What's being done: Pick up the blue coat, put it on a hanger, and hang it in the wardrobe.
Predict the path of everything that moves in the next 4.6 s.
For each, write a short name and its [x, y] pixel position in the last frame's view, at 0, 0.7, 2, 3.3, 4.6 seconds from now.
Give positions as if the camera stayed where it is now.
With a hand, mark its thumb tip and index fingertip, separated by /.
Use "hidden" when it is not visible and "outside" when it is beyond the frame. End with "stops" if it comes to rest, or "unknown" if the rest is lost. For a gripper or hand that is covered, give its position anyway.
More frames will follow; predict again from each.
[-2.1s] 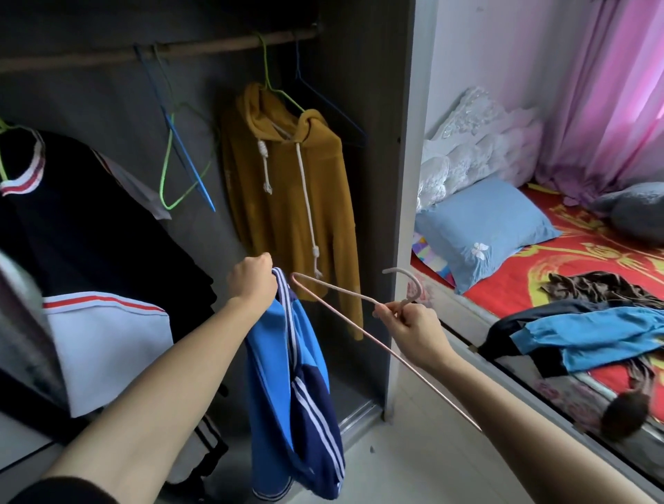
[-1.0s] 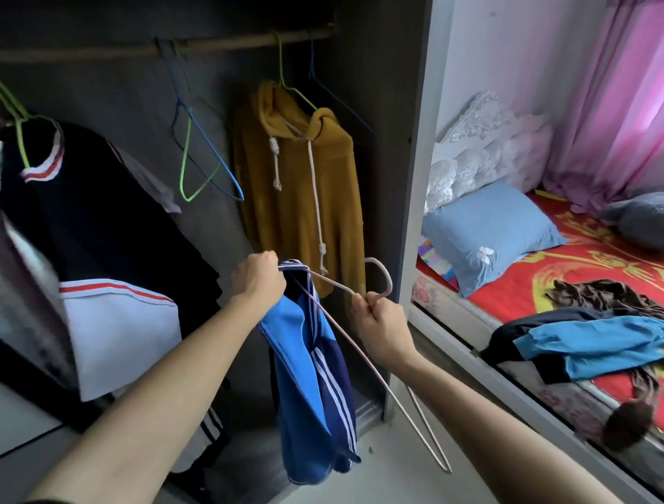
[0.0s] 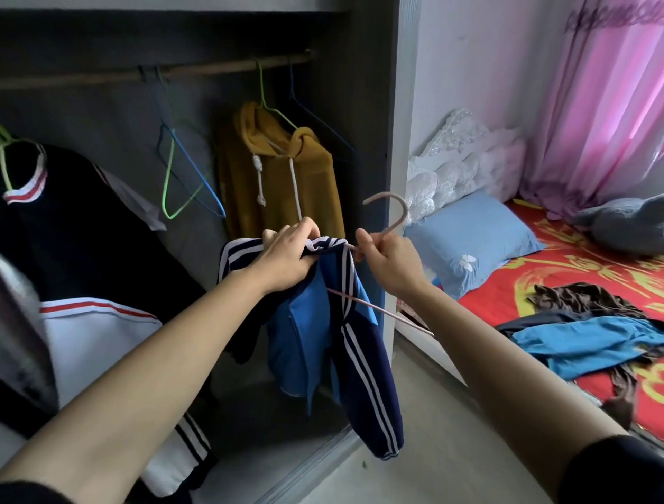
blue jacket with striped navy sleeves: [316, 333] [295, 369] [296, 371] [347, 366] [304, 339]
pink wire hanger: [355, 275] [355, 243] [294, 293] [338, 278] [256, 212]
left hand: [316, 252]/[316, 239] [291, 215]/[306, 196] [231, 262]/[238, 260] [297, 290]/[308, 276] [240, 211]/[245, 229]
right hand: [360, 228]/[355, 258] [335, 358]/[350, 310] [420, 296]/[406, 291] [355, 314]/[369, 329] [327, 212]/[339, 212]

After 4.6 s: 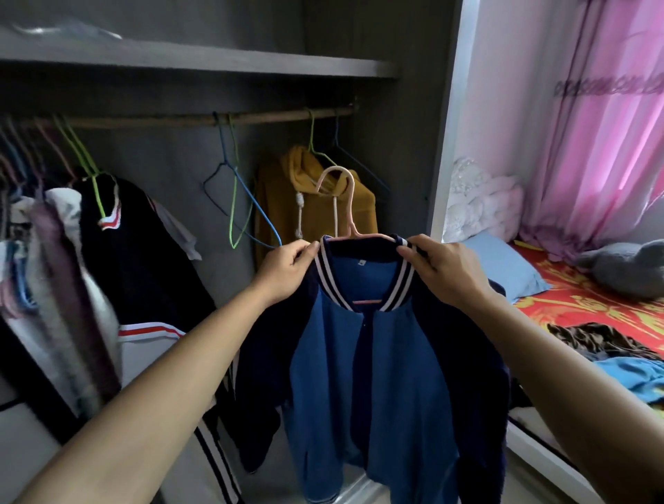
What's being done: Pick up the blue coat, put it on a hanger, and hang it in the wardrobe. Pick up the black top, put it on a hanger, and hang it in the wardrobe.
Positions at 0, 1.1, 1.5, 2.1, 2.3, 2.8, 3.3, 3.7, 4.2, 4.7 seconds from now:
blue jacket with striped navy sleeves: [368, 369] [336, 248] [307, 251] [309, 273] [308, 283] [311, 291] stops
pink wire hanger: [355, 244] [308, 143] [286, 149] [282, 148] [280, 150] [280, 150] hidden hidden hidden hidden
left hand: [317, 243]/[315, 260] [261, 152]/[249, 128] [241, 167]/[233, 119] [246, 176]/[237, 147] [254, 206]/[247, 183] [301, 267]/[302, 258] [542, 288]/[533, 286] outside [650, 293]/[641, 292] outside
right hand: [404, 246]/[408, 246] [331, 149]/[337, 158] [300, 169]/[304, 174] [300, 183]/[309, 194] [313, 202]/[318, 209] [392, 260]/[392, 264] outside outside outside outside

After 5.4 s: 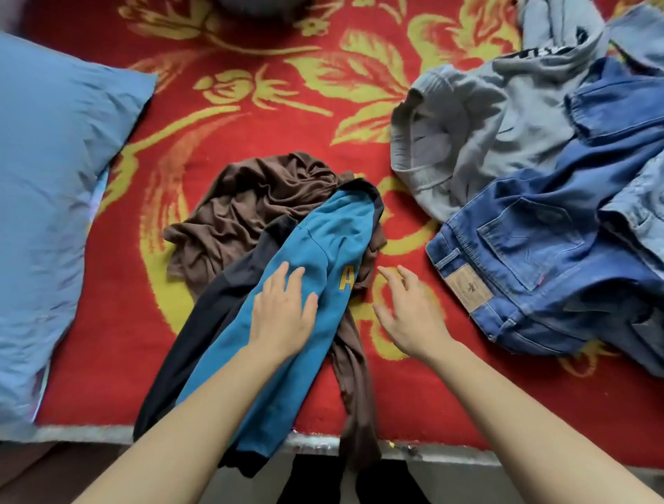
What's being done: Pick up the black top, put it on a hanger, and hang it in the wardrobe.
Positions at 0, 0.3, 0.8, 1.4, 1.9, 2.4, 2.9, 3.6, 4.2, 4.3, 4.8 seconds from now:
black and teal top: [280, 312] [286, 312] [259, 343] [245, 372] outside hidden hidden hidden hidden hidden hidden
left hand: [314, 291]/[297, 264] [297, 280]/[302, 254] [242, 312]/[225, 335] [187, 302]/[224, 339] outside unknown
right hand: [377, 302]/[382, 268] [359, 249]/[388, 226] [312, 303]/[309, 289] [323, 345]/[310, 347] outside unknown

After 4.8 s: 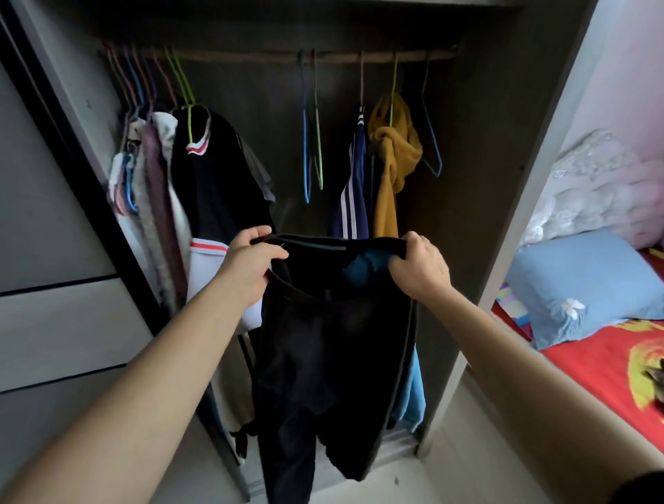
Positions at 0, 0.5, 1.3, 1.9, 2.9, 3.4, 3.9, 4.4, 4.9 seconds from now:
black and teal top: [332, 358] [294, 294] [242, 289] [271, 326] [397, 371] [377, 368] [371, 366] [386, 377] [378, 361]
green wire hanger: [317, 140] [317, 140] [311, 120] [357, 163] [475, 202] [466, 244] [431, 331] [468, 327] [483, 340]
left hand: [285, 257]/[274, 231] [237, 193]/[237, 200] [244, 205]/[242, 209] [299, 227]/[307, 229] [411, 272]/[425, 279] [416, 274]/[429, 278] [404, 264]/[410, 244] [347, 282]/[348, 285] [373, 249]/[376, 244]
right hand: [394, 256]/[400, 252] [343, 168]/[340, 165] [329, 128]/[328, 135] [378, 237]/[370, 246] [462, 272]/[450, 281] [487, 276]/[490, 266] [390, 308]/[421, 312] [462, 302]/[466, 300] [498, 301]/[494, 340]

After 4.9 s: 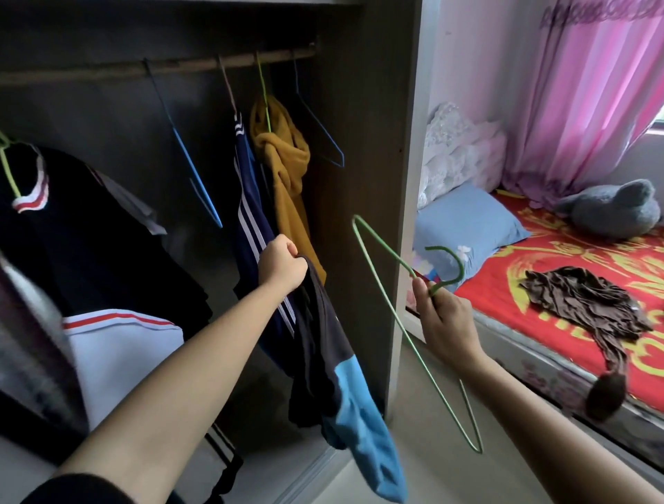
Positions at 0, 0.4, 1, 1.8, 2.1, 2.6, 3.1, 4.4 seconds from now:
black and teal top: [332, 369] [293, 375] [324, 369] [319, 367] [301, 359] [301, 365] [311, 355] [277, 357]
green wire hanger: [417, 317] [401, 346] [362, 333] [360, 306] [345, 304] [315, 281] [275, 264] [322, 302]
left hand: [293, 260]/[295, 255] [284, 262]/[285, 256] [297, 261]/[301, 250] [303, 257]/[301, 265] [327, 256]/[324, 266] [277, 237]/[276, 252] [260, 256]/[251, 252] [277, 265]/[283, 275]
right hand: [419, 279]/[425, 314] [393, 295]/[380, 319] [344, 284]/[349, 307] [377, 284]/[372, 298] [352, 288]/[352, 292] [345, 373]/[359, 362] [402, 310]/[415, 319] [327, 323]/[323, 313]

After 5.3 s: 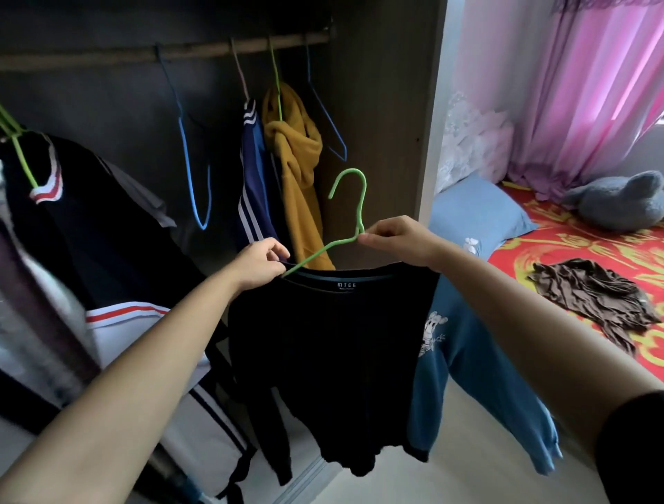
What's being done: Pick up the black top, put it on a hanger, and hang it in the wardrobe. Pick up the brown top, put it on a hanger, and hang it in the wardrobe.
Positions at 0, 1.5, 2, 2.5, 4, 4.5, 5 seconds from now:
black and teal top: [363, 358] [205, 328] [164, 224] [188, 239] [398, 425] hidden hidden
green wire hanger: [353, 244] [199, 178] [130, 85] [138, 124] hidden hidden hidden
left hand: [279, 269]/[289, 260] [192, 189]/[190, 170] [73, 109]/[27, 46] [74, 132]/[30, 59] [652, 394]/[623, 342] outside outside
right hand: [358, 235]/[361, 246] [227, 195]/[226, 223] [140, 107]/[136, 123] [147, 153]/[161, 168] outside outside outside

